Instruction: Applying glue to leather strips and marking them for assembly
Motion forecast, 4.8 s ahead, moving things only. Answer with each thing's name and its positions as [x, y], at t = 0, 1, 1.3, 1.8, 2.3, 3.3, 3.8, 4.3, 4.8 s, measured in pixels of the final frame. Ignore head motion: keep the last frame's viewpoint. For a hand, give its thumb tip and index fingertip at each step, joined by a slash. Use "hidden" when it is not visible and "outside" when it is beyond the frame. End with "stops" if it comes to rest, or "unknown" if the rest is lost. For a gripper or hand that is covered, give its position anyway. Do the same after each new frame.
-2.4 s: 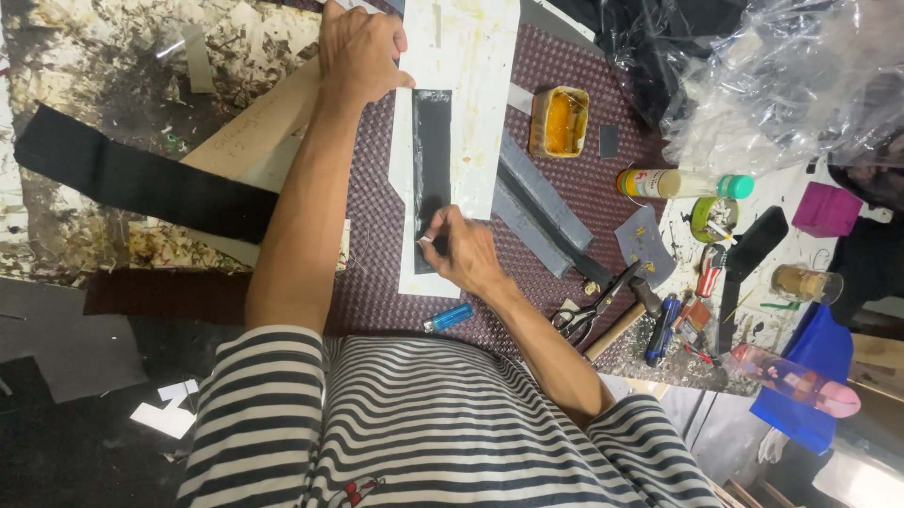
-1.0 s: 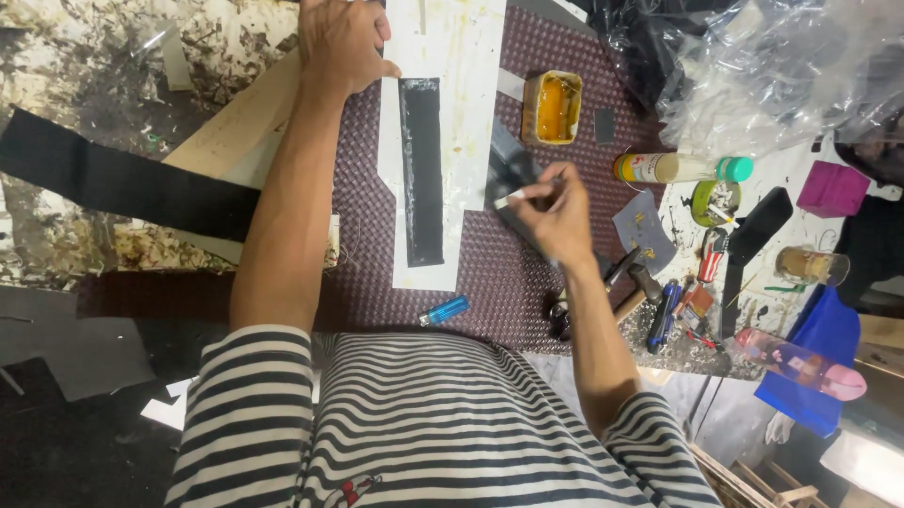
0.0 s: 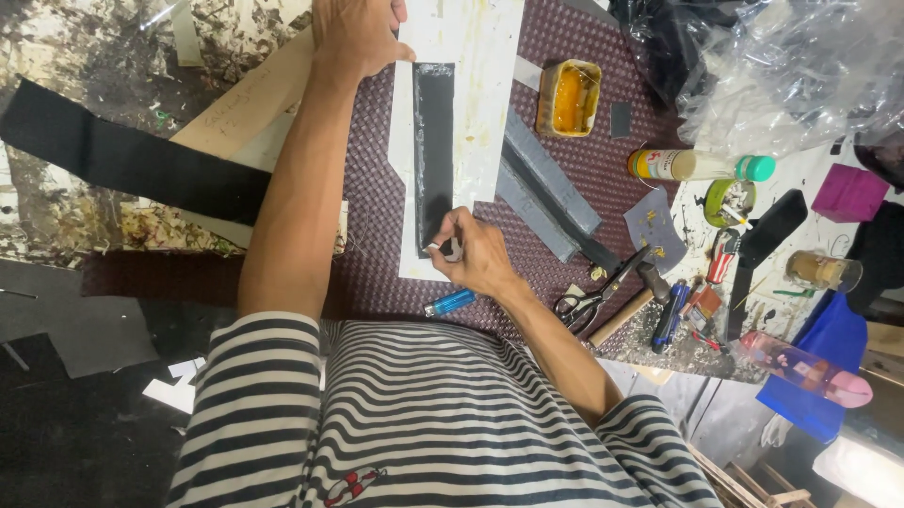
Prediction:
small white glue applicator: [435, 247] [425, 250] [433, 252] [544, 185] [575, 105] [543, 177] [437, 240] [427, 247] [436, 246]
left hand: [418, 59]/[395, 25] [418, 58]/[395, 26] [419, 55]/[395, 23] [414, 53]/[395, 24] [401, 44]/[392, 46] [431, 31]/[426, 49] [398, 266]/[414, 260] [397, 276]/[418, 261] [396, 276]/[416, 261]
right hand: [436, 244]/[446, 231] [429, 244]/[435, 239] [431, 249]/[444, 240] [547, 192]/[576, 190] [575, 113]/[599, 91] [546, 179]/[575, 172] [441, 248]/[451, 224] [426, 253]/[431, 228] [437, 250]/[440, 230]

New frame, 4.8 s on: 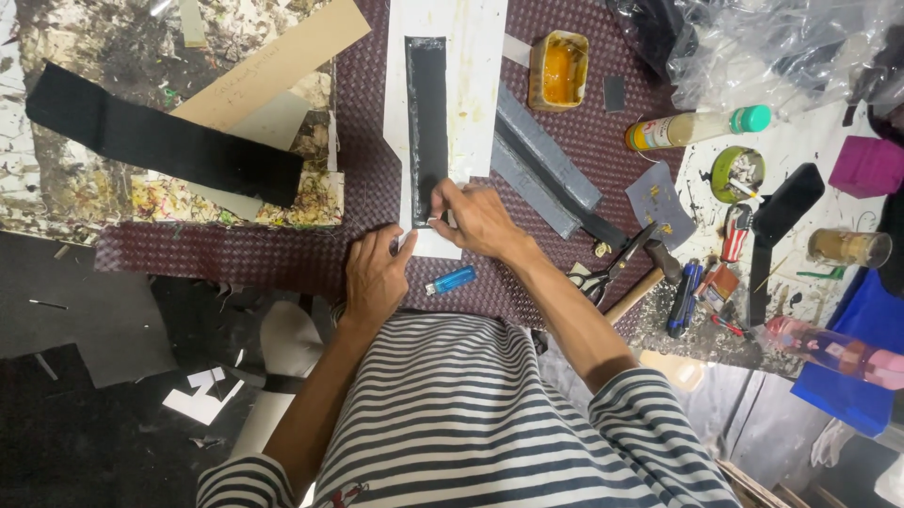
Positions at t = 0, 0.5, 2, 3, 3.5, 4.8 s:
small white glue applicator: [435, 220] [446, 210] [478, 153] [416, 213] [428, 215] [413, 219]
right hand: [436, 225]/[438, 203] [449, 219]/[453, 197] [474, 165]/[494, 138] [416, 220]/[420, 212] [436, 222]/[439, 216] [412, 223]/[419, 214]

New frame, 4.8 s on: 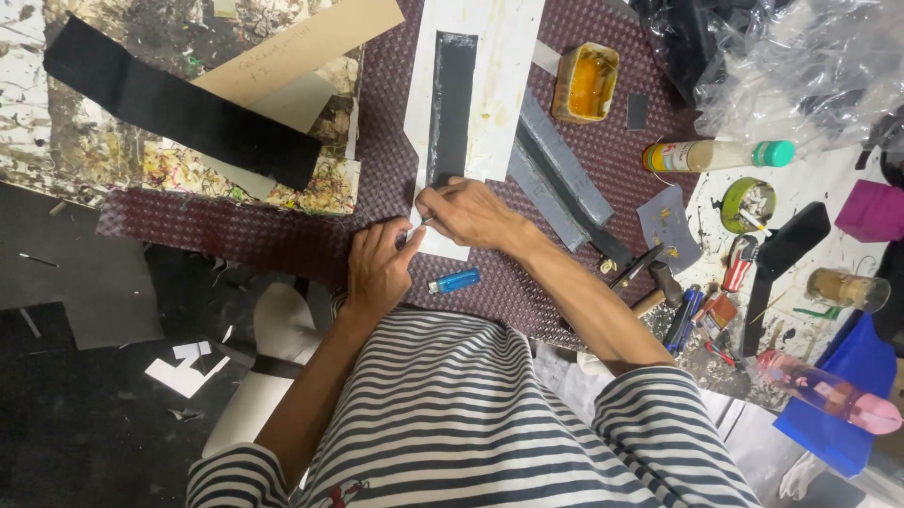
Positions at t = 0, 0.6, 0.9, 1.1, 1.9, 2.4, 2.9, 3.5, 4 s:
small white glue applicator: [425, 217] [433, 213] [436, 214] [431, 217] [599, 67] [615, 111] [447, 215] [435, 215] [434, 223]
right hand: [424, 222]/[432, 213] [431, 219]/[439, 212] [435, 220]/[443, 210] [432, 223]/[439, 212] [593, 79]/[619, 61] [618, 113]/[648, 99] [448, 219]/[466, 200] [443, 218]/[454, 205] [436, 223]/[452, 212]

